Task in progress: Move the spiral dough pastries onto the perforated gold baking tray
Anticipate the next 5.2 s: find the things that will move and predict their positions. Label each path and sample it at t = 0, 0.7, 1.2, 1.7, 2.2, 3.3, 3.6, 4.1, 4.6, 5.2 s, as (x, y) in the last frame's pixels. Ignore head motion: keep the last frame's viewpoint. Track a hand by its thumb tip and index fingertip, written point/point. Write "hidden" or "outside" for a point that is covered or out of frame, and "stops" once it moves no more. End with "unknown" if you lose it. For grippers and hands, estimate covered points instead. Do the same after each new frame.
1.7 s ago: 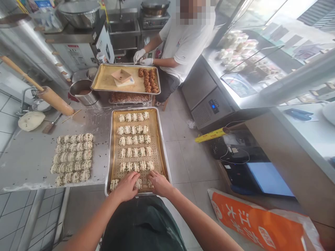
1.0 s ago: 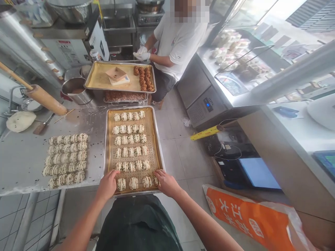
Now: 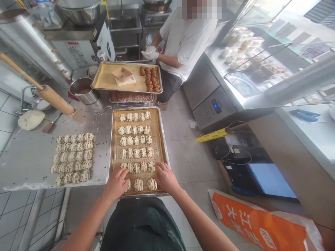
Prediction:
striped spiral dough pastry: (124, 167) (117, 168) (115, 168) (117, 169) stops
striped spiral dough pastry: (144, 167) (144, 167) (144, 167) (148, 167) stops
striped spiral dough pastry: (151, 167) (160, 166) (160, 165) (163, 165) stops
striped spiral dough pastry: (124, 153) (124, 153) (124, 153) (124, 153) (124, 153) (118, 153) (117, 153) (118, 153) stops
striped spiral dough pastry: (143, 152) (143, 152) (143, 152) (143, 152) (143, 152) (143, 152) (143, 152) (148, 152) stops
striped spiral dough pastry: (150, 152) (150, 152) (150, 152) (150, 152) (150, 152) (157, 151) (158, 151) (161, 151) stops
left hand: (128, 179)/(130, 169) (116, 172)/(120, 165) (120, 171)/(124, 164) (126, 173)/(130, 164) (138, 173)/(142, 165) (120, 157)/(122, 149) (124, 155)/(126, 150) (127, 158)/(131, 150) (139, 158)/(142, 149) (125, 145)/(129, 137)
right hand: (156, 175)/(153, 166) (161, 169)/(158, 163) (151, 172)/(149, 161) (150, 172)/(146, 163) (162, 172)/(160, 163) (158, 156)/(155, 148) (148, 156)/(145, 147) (150, 156)/(145, 149) (160, 153)/(159, 145) (149, 143)/(146, 135)

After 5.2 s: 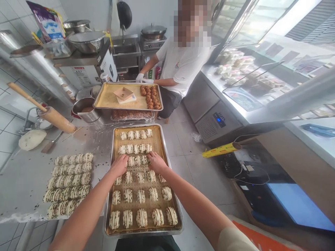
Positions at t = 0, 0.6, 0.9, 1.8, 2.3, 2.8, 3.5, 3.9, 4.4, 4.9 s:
striped spiral dough pastry: (144, 160) (144, 160) (144, 160) (150, 161) stops
striped spiral dough pastry: (151, 160) (159, 160) (159, 160) hidden hidden (162, 159) stops
striped spiral dough pastry: (142, 149) (142, 149) (142, 149) (142, 149) (142, 149) (142, 149) (144, 148) (149, 147) stops
striped spiral dough pastry: (149, 148) (149, 148) (149, 148) (149, 148) (149, 148) (156, 146) (159, 146) stops
left hand: (124, 167)/(129, 157) (118, 166)/(121, 158) (120, 164)/(123, 159) (138, 166)/(142, 156) (128, 155)/(132, 147) (121, 154)/(123, 147) (130, 153)/(134, 144) (139, 154)/(141, 145) (140, 154)/(144, 141) (133, 149)/(134, 142)
right hand: (150, 165)/(147, 156) (158, 163)/(155, 154) (151, 163)/(148, 156) (151, 166)/(149, 154) (152, 155)/(152, 148) (156, 150)/(154, 146) (144, 154)/(141, 144) (150, 153)/(146, 142) (170, 157)/(168, 148) (181, 175)/(178, 168)

